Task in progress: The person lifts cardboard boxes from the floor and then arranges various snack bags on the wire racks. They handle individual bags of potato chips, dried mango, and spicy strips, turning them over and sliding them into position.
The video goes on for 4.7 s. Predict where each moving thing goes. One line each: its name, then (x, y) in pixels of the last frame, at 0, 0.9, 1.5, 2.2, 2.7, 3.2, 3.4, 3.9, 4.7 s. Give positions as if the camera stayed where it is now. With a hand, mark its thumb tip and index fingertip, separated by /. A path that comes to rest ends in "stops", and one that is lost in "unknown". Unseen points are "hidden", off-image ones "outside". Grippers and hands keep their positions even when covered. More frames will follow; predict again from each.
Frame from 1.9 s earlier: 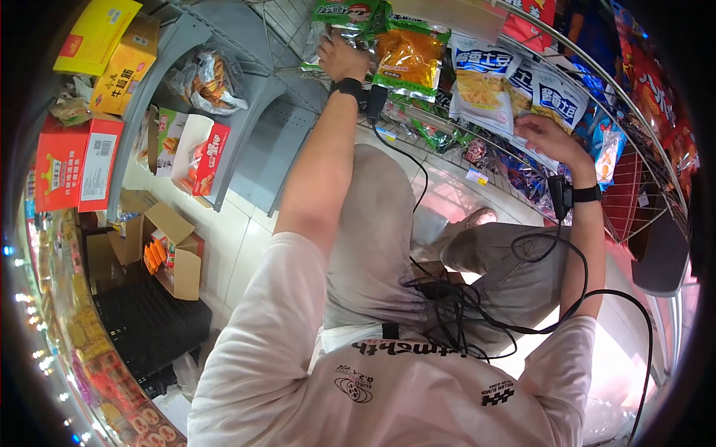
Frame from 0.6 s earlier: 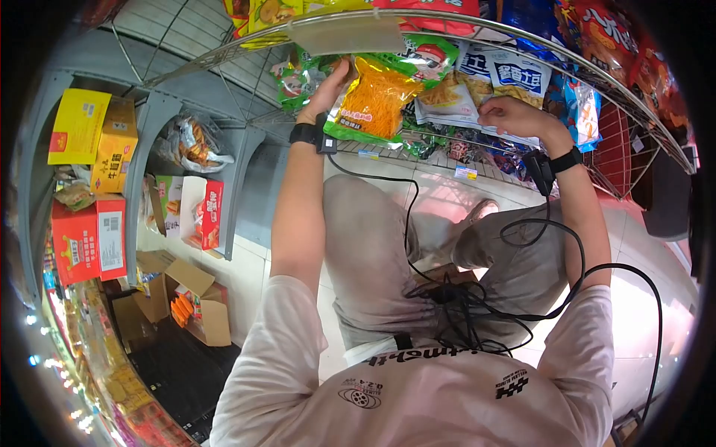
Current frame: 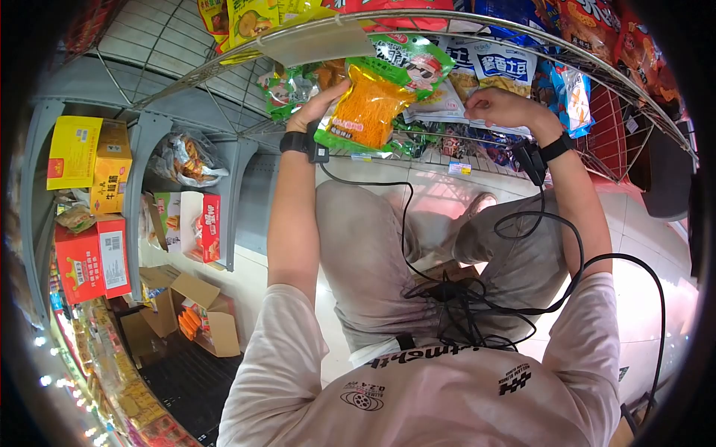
green and orange spicy strips bag: (376, 96) (342, 79) (325, 60) stops
green and orange spicy strips bag: (327, 76) hidden hidden (318, 93) (312, 92) (306, 90) (304, 90) (298, 90) (288, 90)
left hand: (341, 80)/(360, 83) (352, 72)/(342, 64) (322, 68)/(300, 62) (292, 84)/(276, 79) (362, 64)/(341, 50) (326, 70)/(299, 58) (341, 70)/(324, 52) (335, 72)/(323, 58) (365, 67)/(354, 58)

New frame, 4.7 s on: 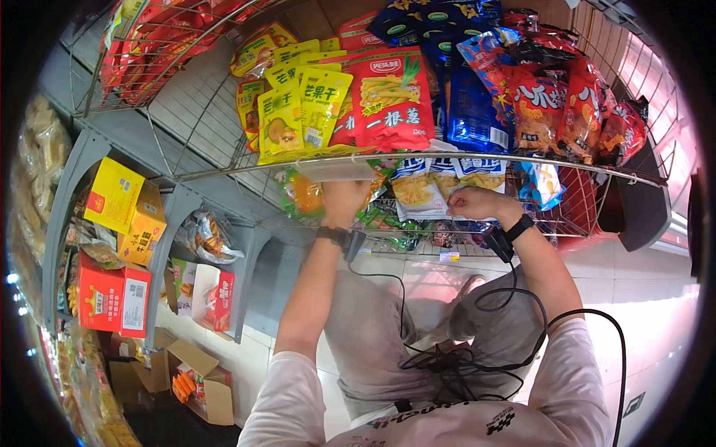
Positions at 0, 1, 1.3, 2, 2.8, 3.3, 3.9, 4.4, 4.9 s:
green and orange spicy strips bag: (373, 186) (362, 183) (364, 185) (367, 183) (356, 187) stops
white and blue potato snack bag: (481, 178) (481, 178) (481, 178) (481, 178) (480, 189) (489, 188) (435, 185) (433, 189) (432, 198)
left hand: (368, 176)/(359, 167) (350, 180)/(341, 170) (358, 187)/(342, 166) (362, 180)/(342, 158) (397, 207)/(399, 196) (402, 207)/(402, 197) (409, 200)/(406, 187) (423, 214)/(423, 200) (427, 230)/(431, 203)
right hand: (449, 214)/(454, 209) (449, 214)/(455, 212) (448, 213)/(454, 212) (450, 212)/(455, 211) (480, 177)/(494, 173) (472, 183)/(488, 175) (442, 193)/(440, 193) (444, 204)/(440, 187) (446, 221)/(438, 202)

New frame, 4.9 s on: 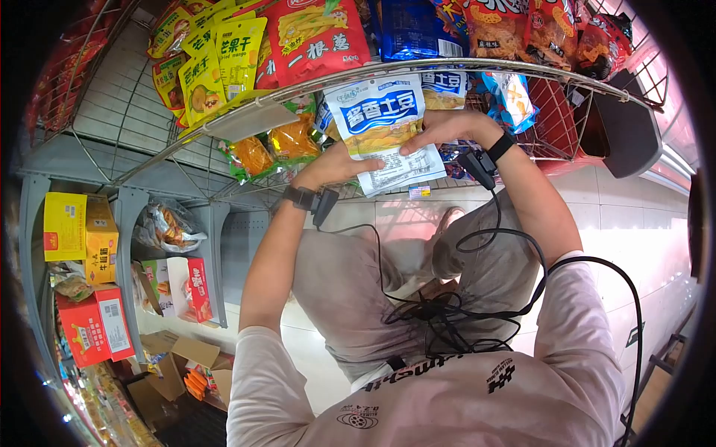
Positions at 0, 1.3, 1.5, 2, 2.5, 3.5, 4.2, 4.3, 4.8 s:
white and blue potato snack bag: (384, 131) (383, 132) (382, 132) (384, 132) (384, 132) (384, 131) (394, 117) (400, 109) (434, 107)
white and blue potato snack bag: hidden hidden hidden hidden hidden hidden (347, 120) (353, 121) (366, 118)
left hand: (383, 168)/(384, 138) (384, 166)/(385, 138) (379, 161)/(378, 140) (339, 121)/(348, 148) (345, 143)/(336, 130) (353, 136)/(352, 123) (354, 142)/(350, 124) (353, 142)/(351, 122) (350, 136)/(343, 113)
right hand: (403, 155)/(393, 135) (401, 154)/(393, 132) (401, 155)/(397, 133) (401, 155)/(403, 137) (403, 154)/(405, 140) (403, 154)/(408, 142) (411, 121)/(416, 110) (415, 113)/(425, 104) (450, 112)/(467, 113)

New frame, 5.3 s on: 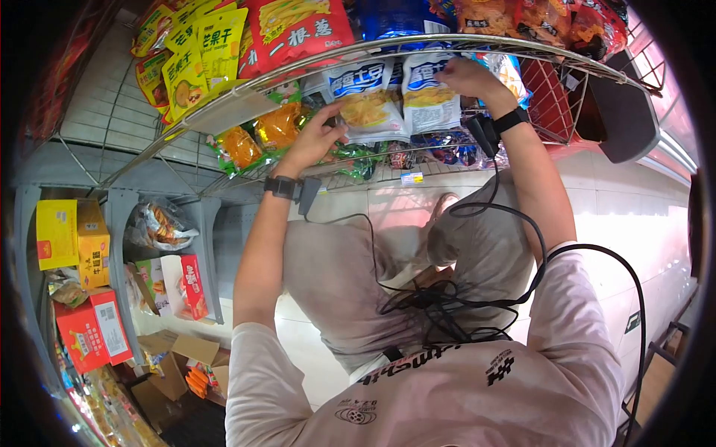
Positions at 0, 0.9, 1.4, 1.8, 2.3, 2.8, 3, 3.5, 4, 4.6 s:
left hand: (344, 128)/(342, 105) (342, 132)/(340, 111) (352, 132)/(356, 118) (339, 109)/(335, 77) (332, 109)/(324, 89) (376, 153)/(390, 147) (403, 146)/(423, 136) (463, 76)/(450, 40) (456, 71)/(440, 53) (467, 87)/(458, 34)
right hand: (436, 75)/(449, 76) (460, 62)/(476, 55) (450, 92)/(459, 91) (401, 84)/(414, 84) (368, 94)/(383, 92) (489, 97)/(511, 99) outside/(600, 4) unknown

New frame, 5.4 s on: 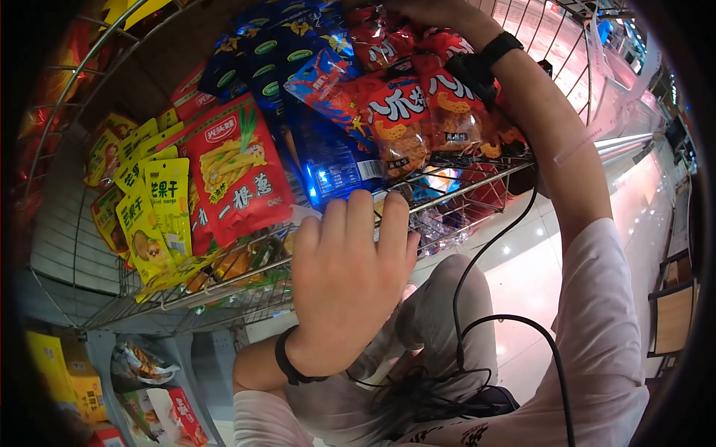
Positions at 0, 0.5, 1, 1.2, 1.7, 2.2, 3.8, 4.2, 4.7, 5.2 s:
red octopus snack bag: (398, 123) (395, 128) (373, 32) (377, 14) (382, 44) (381, 43) (365, 41) stops
red octopus snack bag: (453, 106) (453, 106) (453, 106) (453, 106) (453, 106) (453, 106) (423, 96) (428, 115) (432, 114) (408, 89)
right hand: (384, 11)/(389, 1) (382, 99)/(381, 75) (375, 4)/outside (387, 1)/outside (380, 15)/(385, 2) (381, 16)/outside (376, 51)/(385, 34) (387, 84)/(405, 59) (397, 84)/(396, 68) (375, 42)/(376, 18)

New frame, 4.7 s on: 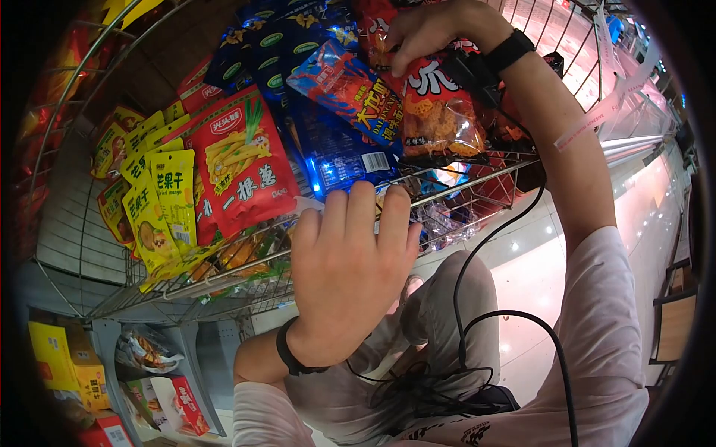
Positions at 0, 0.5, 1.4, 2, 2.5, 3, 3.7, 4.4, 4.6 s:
red octopus snack bag: (439, 106) (414, 80) (415, 89) (429, 112) (429, 111) (419, 87) (424, 109) stops
blue and red lobster snack bag: (350, 94) (350, 94) (350, 94) (350, 94) (350, 94) (350, 94) (334, 91) (324, 61) (330, 42)
right hand: (403, 75)/(403, 59) (381, 33)/(382, 9) (356, 39)/(379, 31) (386, 74)/(392, 56) (398, 80)/(399, 67) (382, 43)/(378, 33) (330, 68)/(362, 51) (321, 33)/(337, 29) outside

